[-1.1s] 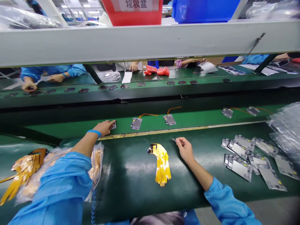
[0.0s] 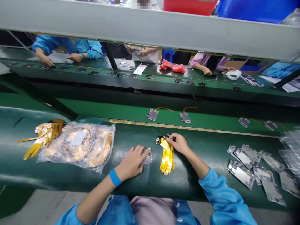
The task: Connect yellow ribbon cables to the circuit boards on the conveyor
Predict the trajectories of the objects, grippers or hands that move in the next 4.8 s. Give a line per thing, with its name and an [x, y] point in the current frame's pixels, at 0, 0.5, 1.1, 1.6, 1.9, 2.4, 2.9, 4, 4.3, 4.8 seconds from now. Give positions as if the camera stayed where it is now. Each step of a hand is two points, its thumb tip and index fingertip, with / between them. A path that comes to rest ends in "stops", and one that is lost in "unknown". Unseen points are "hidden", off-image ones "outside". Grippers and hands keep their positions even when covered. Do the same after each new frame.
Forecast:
dark tweezers: [171, 137] [176, 137] [160, 149] [156, 150] [155, 151] [154, 152] [154, 151] [153, 152] [151, 150] [169, 152]
grey circuit board: [147, 156] [146, 156] [146, 154] [145, 154] [144, 154] [144, 154] [143, 154] [143, 153] stops
yellow ribbon cable: hidden [173, 146] [162, 166] [161, 166] [159, 167] stops
left hand: [140, 164]/[150, 151] [144, 164]/[152, 157] [144, 160]/[148, 157] [144, 161]/[149, 156] [143, 161]/[146, 158] [143, 161]/[146, 159] [143, 161]/[145, 159] [144, 161]/[151, 156] stops
right hand: [167, 139]/[169, 141] [171, 138]/[171, 137] [157, 151]/[157, 154] [155, 151]/[155, 154] [154, 152]/[154, 155] [153, 153]/[153, 155] [153, 153]/[153, 154] [152, 153]/[152, 155] [150, 151]/[151, 154] [151, 153]/[153, 155]

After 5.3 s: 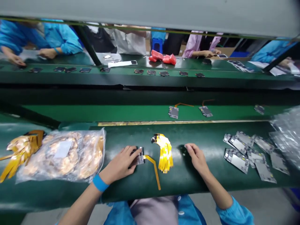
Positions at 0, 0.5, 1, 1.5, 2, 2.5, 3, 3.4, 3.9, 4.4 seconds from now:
dark tweezers: [186, 148] [209, 159] hidden hidden hidden hidden [165, 137] [170, 135] [162, 150] [159, 148]
grey circuit board: [139, 156] [136, 111] [145, 114] stops
grey circuit board: [238, 161] [238, 161] [238, 161] [234, 156] [191, 147] [136, 167] [140, 163] [141, 162] [129, 165] [143, 161]
yellow ribbon cable: [155, 167] [149, 107] [161, 114] stops
yellow ribbon cable: hidden hidden hidden hidden hidden hidden hidden [171, 147] [165, 173] [162, 162]
left hand: [132, 162]/[142, 151] [134, 122]/[132, 114] [139, 134]/[138, 133] [139, 134]/[138, 133] [138, 135]/[139, 130] [123, 156]/[124, 148] [140, 169]/[141, 158] [142, 171]/[143, 159] [152, 159]/[153, 160] [147, 163]/[148, 156]
right hand: [187, 146]/[184, 148] [204, 157]/[203, 158] [238, 172]/[239, 164] [238, 165]/[235, 150] [196, 154]/[191, 139] [142, 171]/[137, 161] [162, 140]/[163, 138] [166, 135]/[168, 137] [153, 159]/[151, 148] [153, 152]/[156, 154]

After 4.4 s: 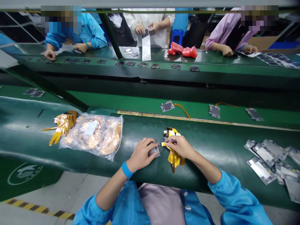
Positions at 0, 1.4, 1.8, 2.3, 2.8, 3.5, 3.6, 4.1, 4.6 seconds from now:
dark tweezers: [170, 141] [165, 145] [164, 146] [164, 147] [163, 145] [177, 144] [179, 144] [190, 143] [184, 135]
grey circuit board: [154, 150] [154, 149] [153, 149] [153, 148] [152, 148] [153, 148] [152, 148] [149, 116] [145, 101]
yellow ribbon cable: [172, 155] [169, 162] [169, 164] [167, 164] [168, 162] [170, 163] [169, 163] [164, 120] [158, 100]
left hand: [158, 152]/[159, 147] [152, 158]/[154, 152] [152, 157]/[155, 152] [150, 157]/[160, 152] [151, 157]/[161, 152] [152, 156]/[162, 151] [152, 156]/[162, 149] [146, 120]/[153, 110] [144, 130]/[145, 125]
right hand: [165, 143]/[167, 146] [164, 147]/[164, 150] [164, 148]/[164, 150] [164, 148]/[163, 150] [161, 146]/[164, 150] [162, 148]/[164, 149] [164, 146]/[165, 148] [185, 142]/[186, 144] [180, 136]/[181, 138]

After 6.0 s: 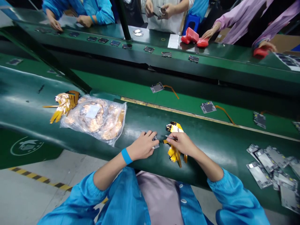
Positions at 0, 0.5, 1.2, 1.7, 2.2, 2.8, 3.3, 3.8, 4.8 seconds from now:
dark tweezers: [172, 137] [164, 138] [164, 138] [163, 138] hidden hidden [197, 143] [223, 157] hidden
grey circuit board: [154, 142] [153, 142] [152, 142] [152, 140] [153, 140] [153, 141] [155, 106] [176, 85] [176, 85]
grey circuit board: [259, 174] [259, 174] [259, 174] [259, 174] [259, 174] [259, 174] [259, 174] [259, 174] [232, 154]
yellow ribbon cable: [177, 153] [170, 155] [169, 154] [169, 155] [172, 155] [171, 155] [171, 110] [183, 74] [183, 74]
left hand: [152, 148]/[156, 144] [151, 148]/[154, 145] [150, 148]/[153, 145] [149, 148]/[159, 143] [151, 148]/[158, 142] [149, 147]/[158, 140] [148, 112]/[154, 103] [154, 119]/[155, 117] [154, 120]/[154, 118]
right hand: [167, 139]/[168, 142] [162, 139]/[162, 142] [162, 140]/[162, 142] [161, 140]/[161, 142] [158, 139]/[159, 142] [161, 138]/[162, 139] [195, 142]/[193, 144] [221, 157]/[221, 155] [233, 163]/[242, 153]

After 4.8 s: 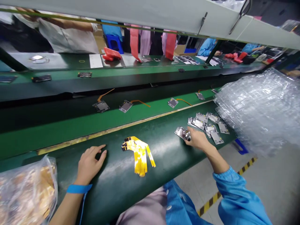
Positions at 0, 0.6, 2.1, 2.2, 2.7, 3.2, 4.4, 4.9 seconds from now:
dark tweezers: hidden hidden [153, 135] [151, 136] [131, 157] [130, 162] stops
grey circuit board: [182, 134] [129, 145] [113, 177] [113, 175] [118, 169] [114, 172] stops
yellow ribbon cable: [150, 153] [150, 153] [154, 146] [151, 148] [139, 173] [138, 179] [140, 179] [137, 179]
left hand: [106, 150]/[106, 147] [102, 165]/[102, 161] [114, 178]/[113, 172] [113, 176]/[113, 173] [122, 171]/[121, 172] [118, 175]/[120, 175] [122, 188]/[123, 174] [124, 187]/[124, 174]
right hand: [187, 139]/[188, 128] [138, 149]/[132, 133] [148, 139]/[149, 136] [145, 141]/[146, 141] [128, 162]/[129, 163] [128, 163]/[129, 166] stops

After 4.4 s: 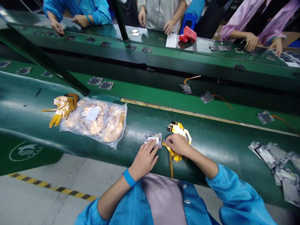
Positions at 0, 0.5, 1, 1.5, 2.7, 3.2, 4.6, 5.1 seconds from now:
dark tweezers: [168, 141] [166, 140] hidden hidden [211, 148] [206, 147] [204, 141] [199, 146]
grey circuit board: [153, 140] [153, 140] [153, 140] [153, 140] [166, 93] [178, 94] stops
yellow ribbon cable: [171, 159] [168, 158] [171, 159] [171, 160] [174, 105] [182, 108] stops
left hand: [156, 155]/[159, 146] [157, 156]/[160, 146] [162, 157]/[163, 145] [161, 157]/[163, 145] [155, 104]/[160, 94] [157, 119]/[156, 120] unknown
right hand: [166, 142]/[166, 144] [165, 142]/[165, 145] [162, 139]/[165, 141] [163, 142]/[164, 143] [207, 147]/[207, 145] [204, 145]/[202, 146] [202, 140]/[202, 139] [198, 146]/[196, 143]

